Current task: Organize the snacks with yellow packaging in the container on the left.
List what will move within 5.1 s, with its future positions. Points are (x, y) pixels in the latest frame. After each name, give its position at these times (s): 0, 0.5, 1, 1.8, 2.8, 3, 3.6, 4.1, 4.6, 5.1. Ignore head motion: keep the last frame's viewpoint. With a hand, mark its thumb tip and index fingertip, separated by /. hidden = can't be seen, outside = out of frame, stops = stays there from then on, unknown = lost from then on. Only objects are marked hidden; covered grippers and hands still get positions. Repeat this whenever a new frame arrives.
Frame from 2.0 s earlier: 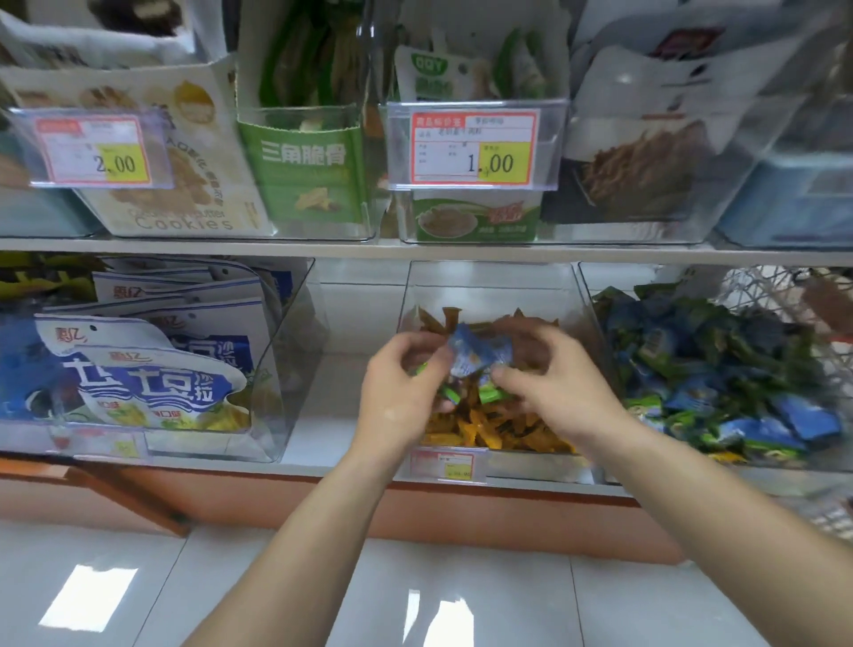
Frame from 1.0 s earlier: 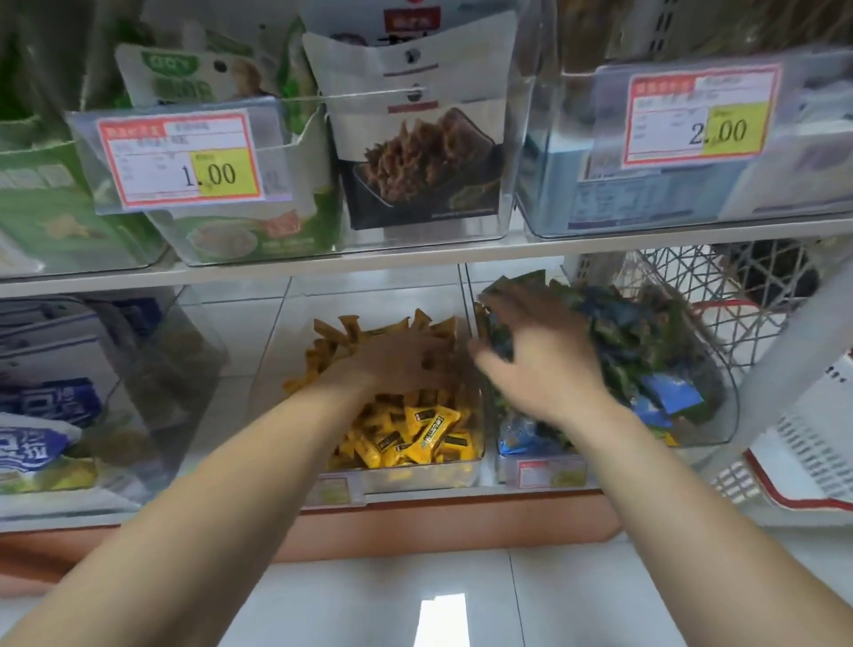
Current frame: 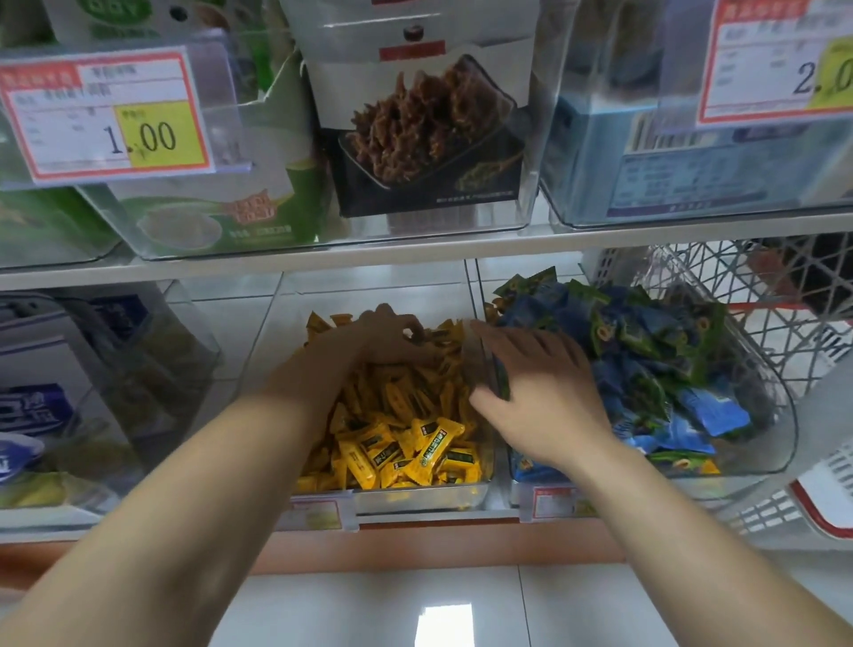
small blue-green snack packet: hidden hidden (396, 334) (526, 280) stops
heap of yellow snack packets: (393, 411) (392, 414) (385, 423) (388, 412) (385, 412) (378, 392) (373, 406) (376, 394) (386, 406) (386, 410)
left hand: (436, 357)/(419, 338) (423, 350)/(419, 358) (403, 341)/(390, 326) (469, 398)/(461, 369) (471, 417)/(473, 373) (481, 462)/(477, 384) (378, 371)/(370, 314) (449, 442)/(435, 414) (422, 372)/(431, 371) (421, 394)/(423, 387)

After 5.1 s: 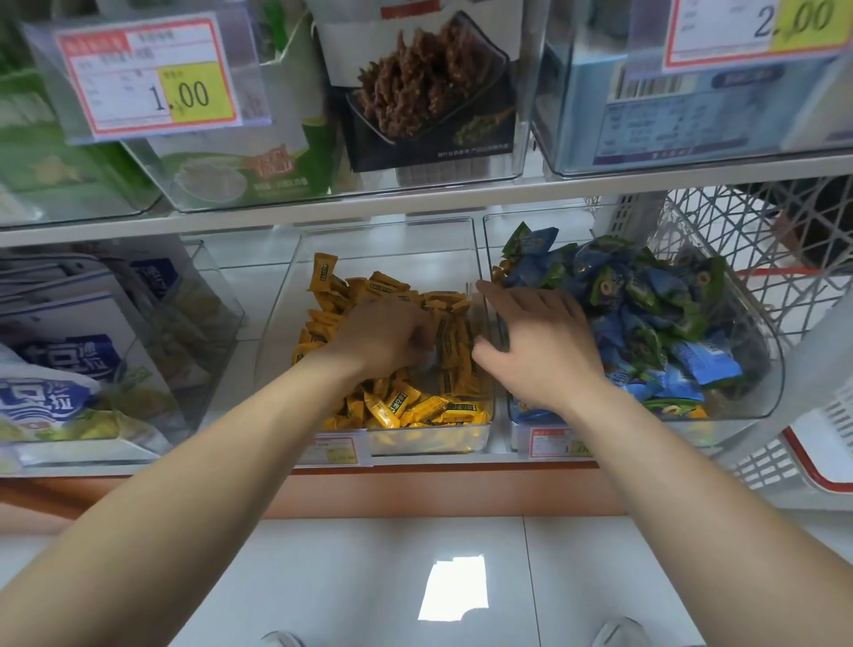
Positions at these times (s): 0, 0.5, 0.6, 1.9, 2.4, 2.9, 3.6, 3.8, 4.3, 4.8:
small blue-green snack packet: hidden (478, 329) (500, 318) hidden hidden hidden hidden hidden hidden hidden
heap of yellow snack packets: (397, 363) (386, 366) (386, 366) (387, 349) (390, 348) (380, 334) (387, 336) (386, 341) (388, 342) (369, 333)
left hand: (430, 349)/(432, 342) (473, 317)/(466, 300) (492, 317)/(484, 294) (386, 315)/(375, 320) (381, 321)/(383, 333) (347, 274)/(389, 285) (378, 329)/(390, 347) (362, 315)/(393, 337) (341, 308)/(367, 309) (320, 371)/(333, 346)
right hand: (479, 340)/(482, 284) (483, 303)/(478, 281) (501, 304)/(502, 276) (392, 313)/(427, 320) (388, 314)/(426, 315) (386, 267)/(383, 287) (387, 329)/(403, 340) (400, 310)/(390, 334) (410, 288)/(414, 273) (356, 359)/(337, 359)

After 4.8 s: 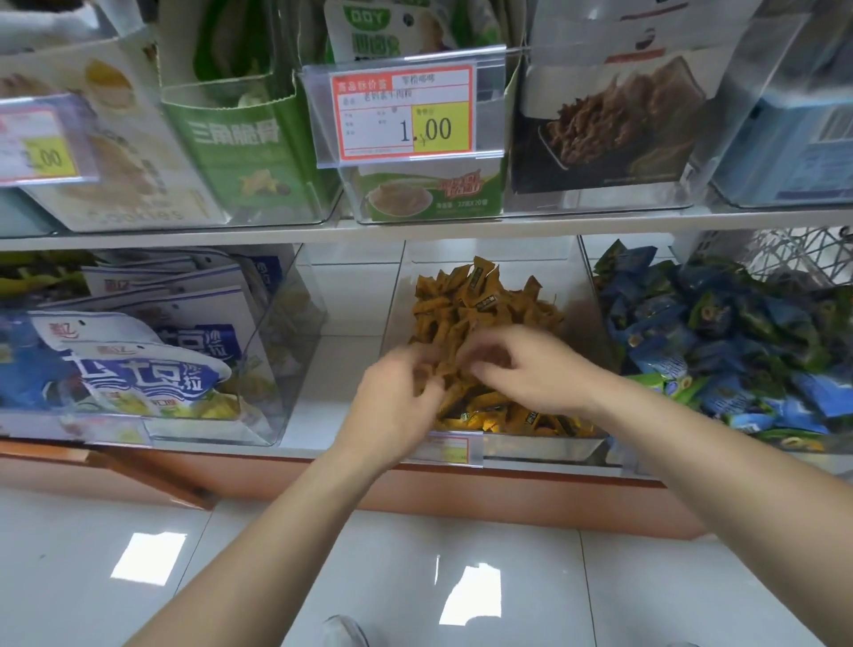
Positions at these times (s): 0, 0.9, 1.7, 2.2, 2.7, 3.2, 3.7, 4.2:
small blue-green snack packet: hidden hidden hidden (403, 354) (363, 360) (362, 365) (374, 347) (484, 374)
small blue-green snack packet: hidden hidden hidden hidden hidden hidden (472, 334) (514, 346)
heap of yellow snack packets: (482, 340) (473, 340) (471, 340) (475, 381) (471, 345) (459, 347) (421, 360) (421, 360)
left hand: (434, 372)/(444, 350) (402, 403)/(395, 381) (401, 402)/(396, 382) (423, 360)/(416, 330) (377, 360)/(367, 345) (377, 366)/(368, 349) (389, 345)/(363, 335) (499, 364)/(490, 350)
right hand: (468, 364)/(451, 363) (449, 415)/(434, 392) (466, 393)/(470, 365) (423, 346)/(420, 327) (457, 383)/(444, 348) (452, 401)/(441, 364) (461, 336)/(468, 317) (507, 344)/(496, 346)

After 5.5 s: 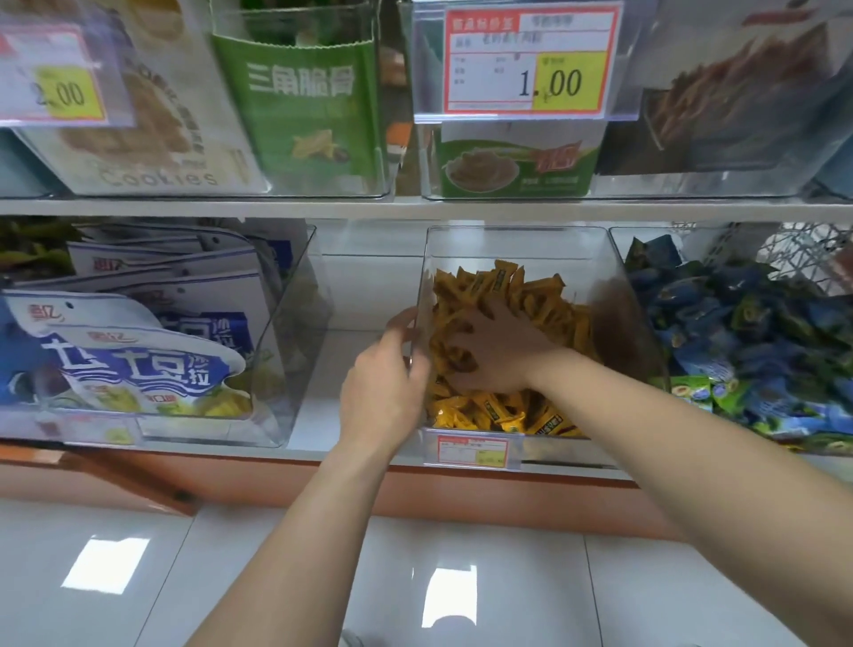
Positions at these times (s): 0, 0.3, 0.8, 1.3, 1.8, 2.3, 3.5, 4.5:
heap of yellow snack packets: (507, 347) (501, 353) (501, 358) (508, 363) (508, 364) (531, 369) (519, 364) (520, 366)
left hand: (418, 344)/(415, 308) (419, 347)/(417, 311) (424, 345)/(417, 306) (424, 346)/(416, 311) (427, 343)/(415, 309) (476, 337)/(469, 313) (417, 348)/(418, 304) (421, 344)/(420, 306)
right hand: (447, 378)/(443, 344) (502, 377)/(500, 374) (447, 352)/(468, 346) (469, 372)/(463, 336) (468, 363)/(463, 347) (490, 347)/(484, 314) (508, 304)/(504, 283) (485, 323)/(495, 326)

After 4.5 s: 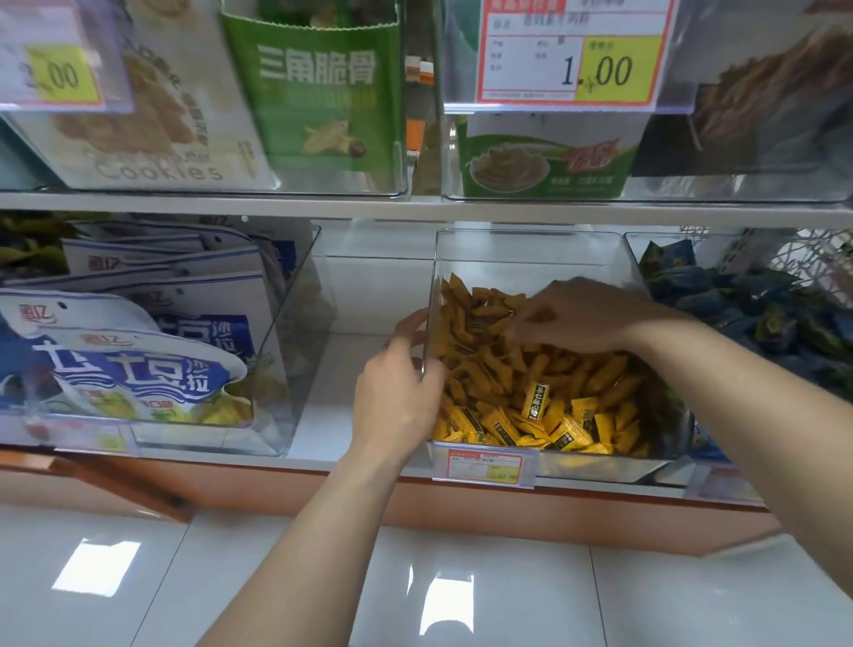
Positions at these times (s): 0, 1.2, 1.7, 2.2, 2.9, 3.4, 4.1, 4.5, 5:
heap of yellow snack packets: (533, 376) (536, 384) (527, 377) (530, 375) (552, 367) (552, 377) (532, 380) (542, 379) (527, 380)
left hand: (431, 352)/(430, 312) (433, 347)/(428, 311) (437, 347)/(431, 308) (436, 348)/(429, 311) (646, 369)/(626, 326) (547, 384)/(536, 355) (560, 384)/(563, 347) (545, 379)/(521, 366) (568, 364)/(510, 309)
right hand: (498, 331)/(506, 333) (522, 357)/(510, 318) (459, 436)/(437, 363) (484, 309)/(497, 269) (661, 353)/(668, 289) (666, 350)/(655, 292) stops

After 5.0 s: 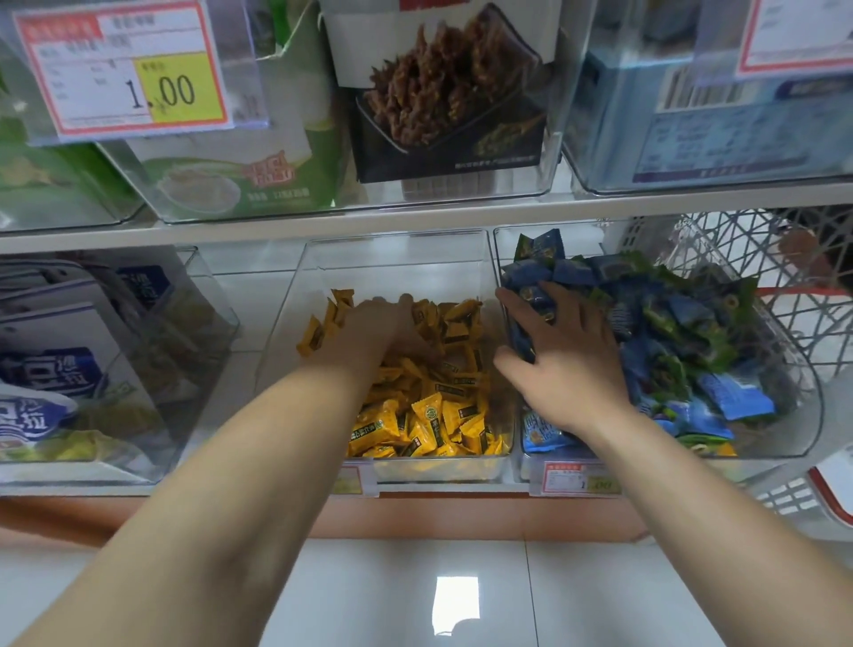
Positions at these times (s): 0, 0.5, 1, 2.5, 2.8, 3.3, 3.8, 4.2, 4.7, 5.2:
heap of yellow snack packets: (416, 384) (412, 377) (414, 380) (398, 374) (393, 369) (388, 366) (396, 358) (394, 363) (383, 368) (399, 377)
left hand: (449, 365)/(404, 313) (447, 303)/(440, 330) (442, 371)/(388, 323) (385, 327)/(392, 355) (372, 304)/(406, 325) (330, 286)/(369, 304) (405, 347)/(369, 345) (372, 312)/(404, 332) (334, 298)/(349, 296) (561, 411)/(570, 392)
right hand: (502, 346)/(505, 286) (501, 345)/(502, 284) (503, 346)/(501, 285) (405, 326)/(412, 348) (404, 309)/(394, 325) (424, 269)/(423, 281) (384, 364)/(437, 339) (408, 315)/(427, 313) (419, 282)/(419, 265) (674, 359)/(664, 352)

